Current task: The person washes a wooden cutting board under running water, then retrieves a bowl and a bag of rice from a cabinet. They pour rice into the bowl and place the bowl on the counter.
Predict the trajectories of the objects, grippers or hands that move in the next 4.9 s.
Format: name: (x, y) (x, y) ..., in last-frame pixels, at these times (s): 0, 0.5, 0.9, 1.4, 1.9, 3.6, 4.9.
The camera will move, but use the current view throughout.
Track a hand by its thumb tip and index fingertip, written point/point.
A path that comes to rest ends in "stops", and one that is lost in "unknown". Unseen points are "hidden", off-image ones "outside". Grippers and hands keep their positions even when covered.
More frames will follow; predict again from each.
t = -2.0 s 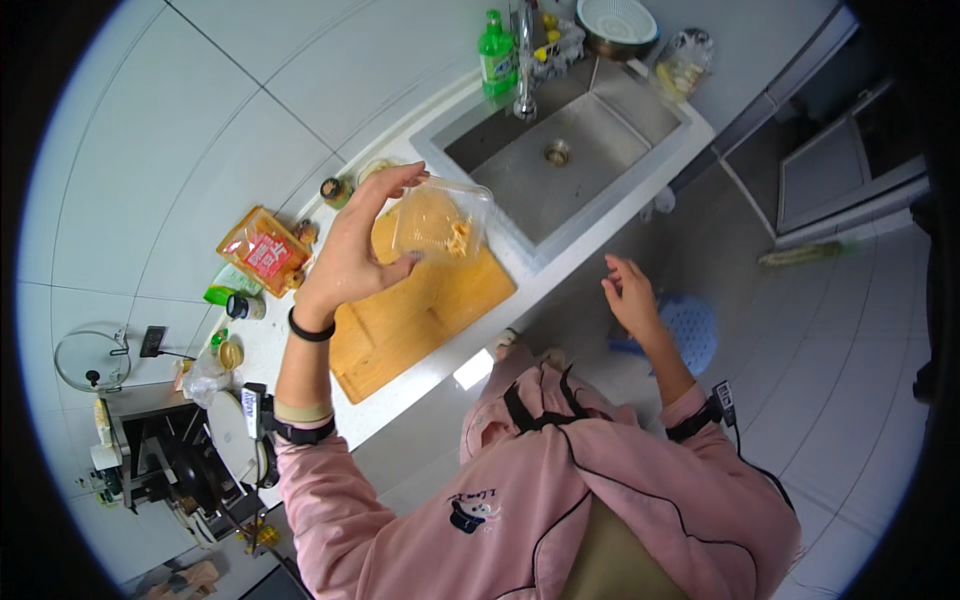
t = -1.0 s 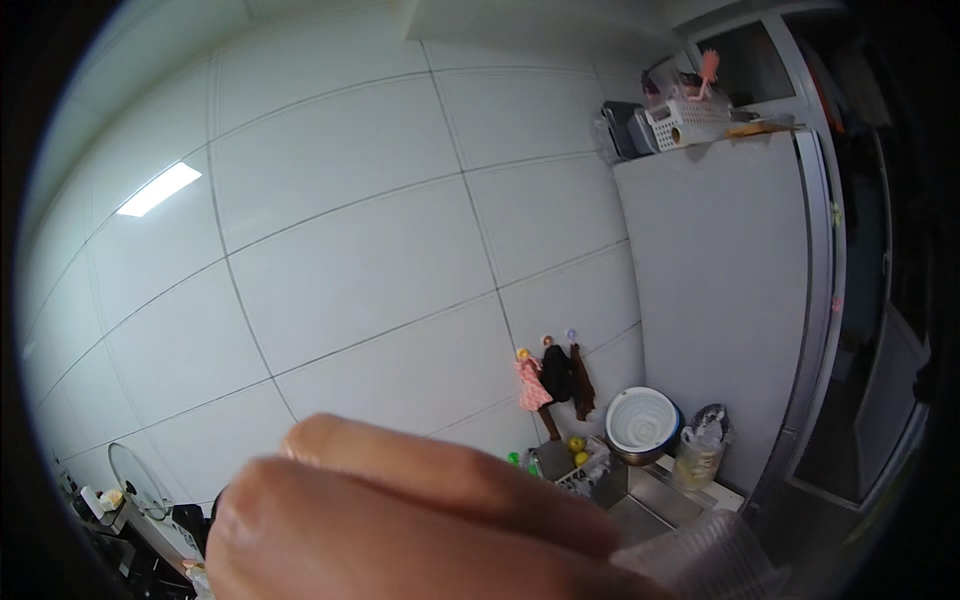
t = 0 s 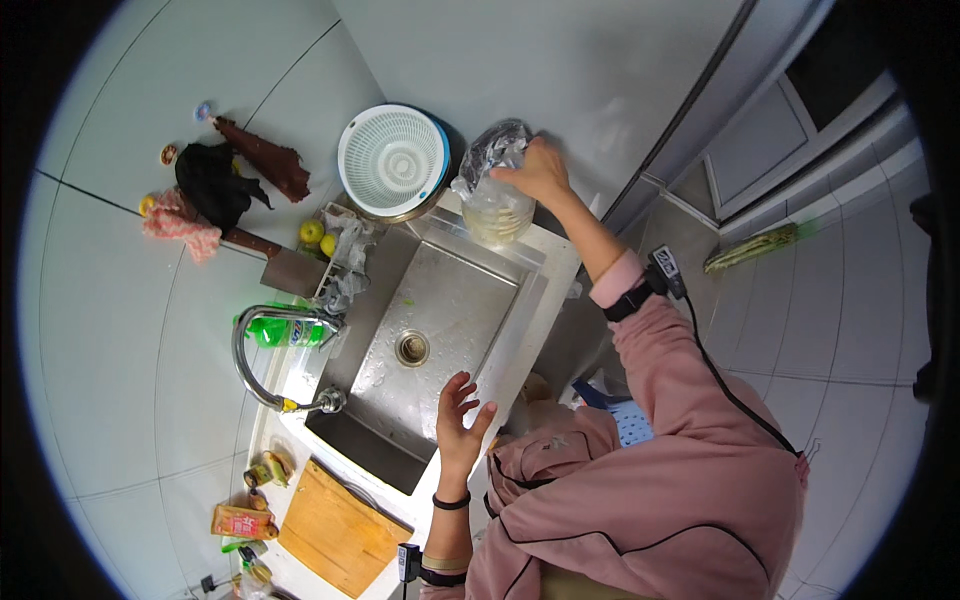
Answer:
wooden cutting board: (339, 531) (339, 531) (339, 531) (340, 531) (350, 532) (384, 414) (427, 411)
chrome faucet with flexible spray head: (270, 396) (270, 396) (270, 396) (270, 396) (270, 396) (270, 396) (275, 419)
left hand: (493, 406)/(463, 375) (472, 413)/(458, 398) (415, 524)/(411, 526) (417, 555)/(414, 558) (401, 561)/(401, 557) (402, 475)/(402, 460) (473, 474)/(479, 474)
right hand: (497, 176)/(537, 146) (503, 170)/(520, 153) (492, 225)/(492, 217) (369, 474)/(372, 468) (383, 487)/(383, 479) (384, 346)/(385, 348) (362, 407)/(354, 402)

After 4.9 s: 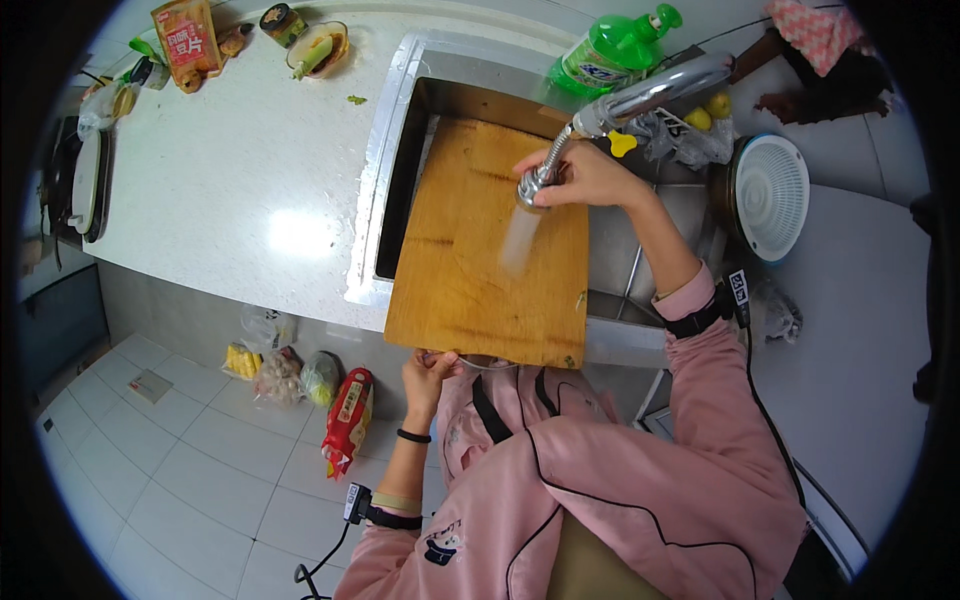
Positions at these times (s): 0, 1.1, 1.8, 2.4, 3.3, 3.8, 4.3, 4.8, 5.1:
chrome faucet with flexible spray head: (597, 117) (613, 127) (599, 128) (609, 153) (596, 143) (590, 140) (589, 148) (596, 149) (604, 167)
left hand: (450, 349)/(446, 350) (553, 213)/(530, 175) (555, 211)/(534, 168) (587, 255)/(567, 223) (585, 247)/(558, 217) (582, 246)/(557, 215) (586, 252)/(562, 218) (562, 257)/(550, 215) (558, 252)/(557, 208)
right hand: (535, 204)/(521, 176) (486, 193)/(494, 166) (513, 201)/(522, 172) (504, 292)/(501, 264) (519, 240)/(515, 239) (569, 314)/(583, 281) (528, 256)/(546, 234) (506, 231)/(519, 195) (519, 251)/(522, 221)

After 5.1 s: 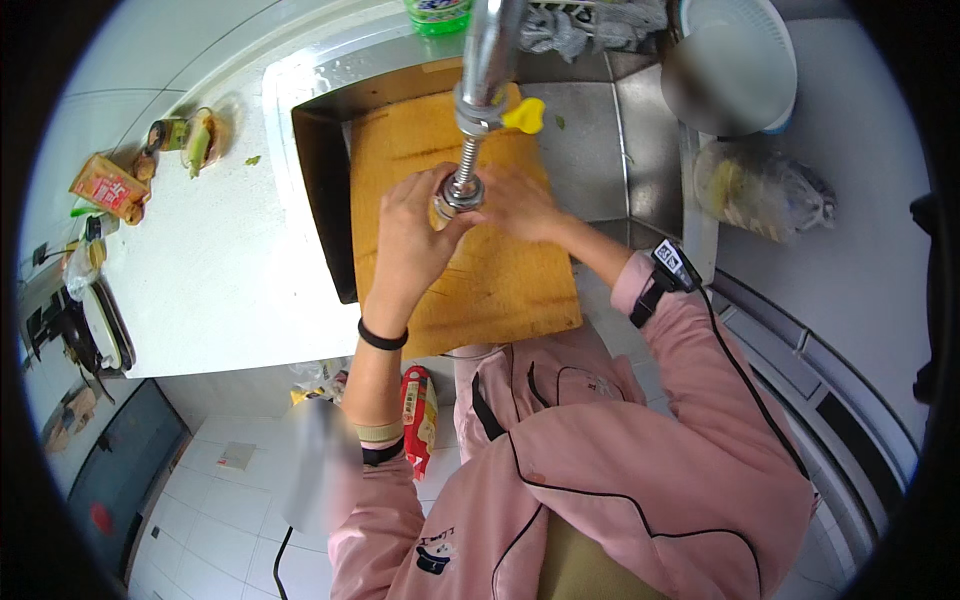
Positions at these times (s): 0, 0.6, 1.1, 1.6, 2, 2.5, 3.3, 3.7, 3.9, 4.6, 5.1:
wooden cutting board: (462, 228) (462, 228) (462, 228) (462, 228) (462, 228) (462, 228) (462, 228) (462, 228) (457, 217) (440, 268) (412, 359)
chrome faucet with flexible spray head: (480, 102) (487, 105) (469, 112) (469, 112) (456, 112) (458, 103) (472, 93) (498, 83) (537, 107) stops
left hand: (478, 219)/(452, 174) (489, 161)/(480, 112) (469, 203)/(451, 156) (473, 213)/(450, 165) (454, 178)/(436, 132) (475, 202)/(450, 153) (481, 218)/(457, 174) (437, 199)/(423, 153) (382, 293)/(360, 298) (380, 386)/(379, 388) (295, 442)/(302, 440)
right hand: (477, 219)/(470, 186) (458, 151)/(461, 125) (418, 176)/(407, 139) (393, 276)/(365, 249) (430, 181)/(432, 161) (447, 165)/(431, 161) (476, 41)/(461, 59) (544, 154)/(556, 150) (545, 218)/(557, 207) (535, 220)/(533, 217) (547, 351)/(531, 337)

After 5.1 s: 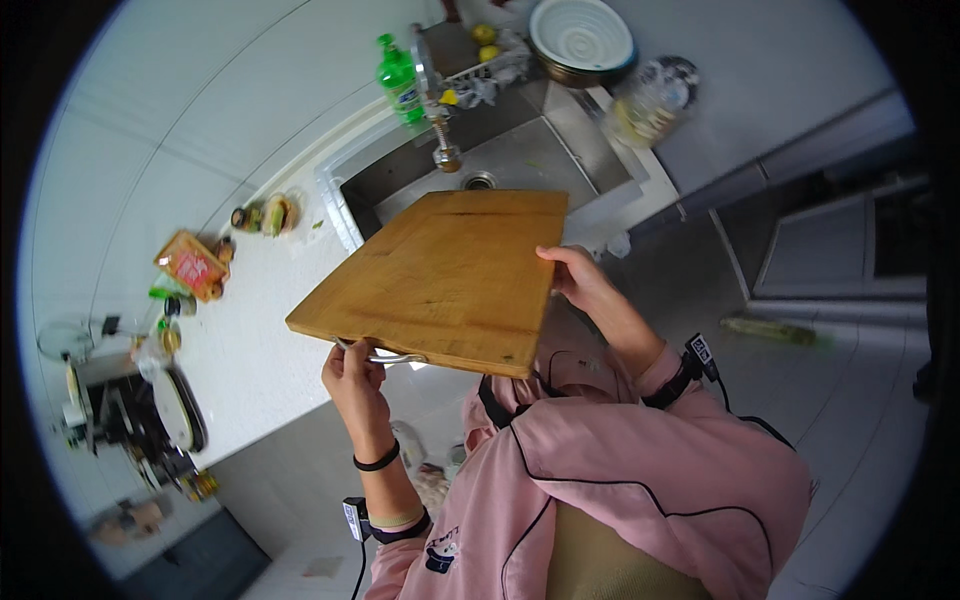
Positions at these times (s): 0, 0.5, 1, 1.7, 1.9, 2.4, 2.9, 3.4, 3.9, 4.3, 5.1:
wooden cutting board: (447, 279) (499, 217) (520, 205) (555, 204) (579, 207) (632, 224) (742, 372) (764, 443) (719, 402) (712, 412) (727, 429)
blue plastic stool: hidden hidden hidden (610, 427) (610, 427) (610, 427) (610, 427) (610, 427) (610, 427) (610, 427) (570, 434)
left hand: (358, 342)/(364, 345) (337, 274)/(356, 269) (375, 240)/(397, 224) (394, 184)/(403, 163) (443, 156)/(454, 133) (548, 114)/(559, 114) (832, 366)/(830, 355) (802, 432)/(797, 430) (730, 411)/(729, 402) (743, 405)/(741, 401) (759, 416)/(762, 426)
right hand: (541, 248)/(532, 253) (578, 190)/(566, 205) (617, 180)/(600, 195) (653, 218)/(632, 227) (669, 230)/(647, 236) (696, 263)/(668, 257) (743, 437)/(735, 421) (686, 473)/(680, 463) (641, 494)/(628, 492) (654, 461)/(641, 459) (600, 449)/(575, 457)

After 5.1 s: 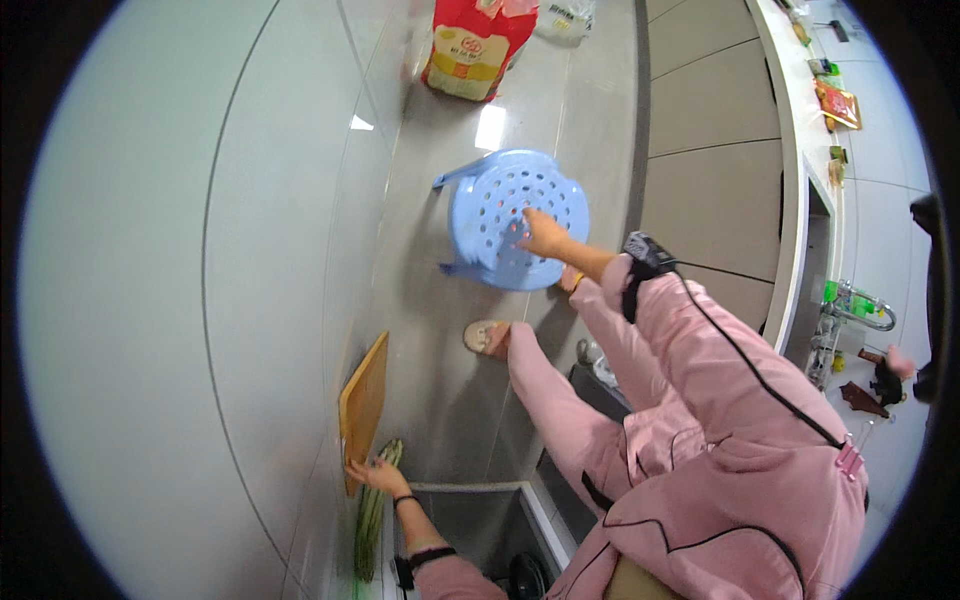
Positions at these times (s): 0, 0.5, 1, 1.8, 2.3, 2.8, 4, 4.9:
blue plastic stool: (518, 219) (459, 243) (423, 283) stops
gray cabinet door with black frame: (714, 207) (714, 207) (714, 207) (696, 121) (691, 125) (680, 136) (682, 42) (690, 104)
left hand: (371, 461)/(349, 459) (459, 470)/(445, 465) (471, 414)/(454, 412) (579, 22)/(574, 13) outside (666, 5)/(669, 4) outside (753, 28)/(757, 44)
right hand: (518, 246)/(526, 211) (450, 286)/(443, 220) (538, 167)/(540, 167) (754, 78)/(752, 82) (767, 81)/(761, 79) (753, 87)/(743, 79) outside (706, 18)/(707, 21)

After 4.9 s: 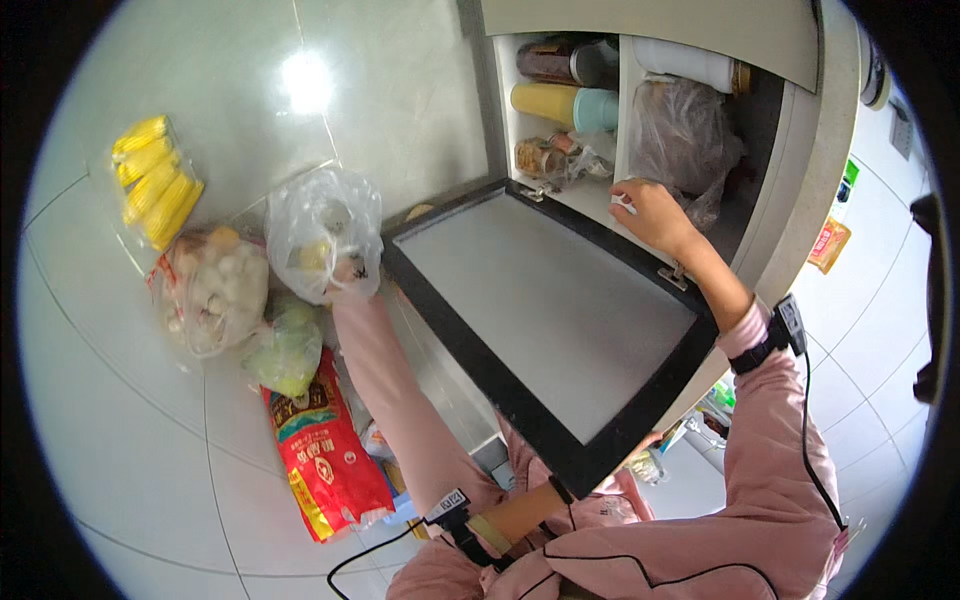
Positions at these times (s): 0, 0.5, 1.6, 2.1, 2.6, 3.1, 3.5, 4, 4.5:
gray cabinet door with black frame: (552, 322) (546, 324) (531, 333) stops
clear plastic bag with red contents: (582, 162) (582, 162) (582, 162) (603, 177) (600, 157) (587, 159) (577, 172) (557, 185) (618, 110)
left hand: (645, 444)/(649, 422) (539, 466)/(544, 443) (401, 421)/(397, 409) (396, 411)/(390, 398) (389, 412)/(381, 397) (411, 415)/(400, 395) (422, 441)/(407, 415) (484, 304)/(480, 228) (587, 161)/(581, 144)
right hand: (614, 211)/(615, 195) (569, 140)/(572, 103) (559, 117)/(542, 81) (571, 169)/(600, 156) (565, 166)/(560, 132) (570, 195)/(562, 171) (578, 212)/(569, 195) (576, 229)/(573, 216) (677, 357)/(692, 323)

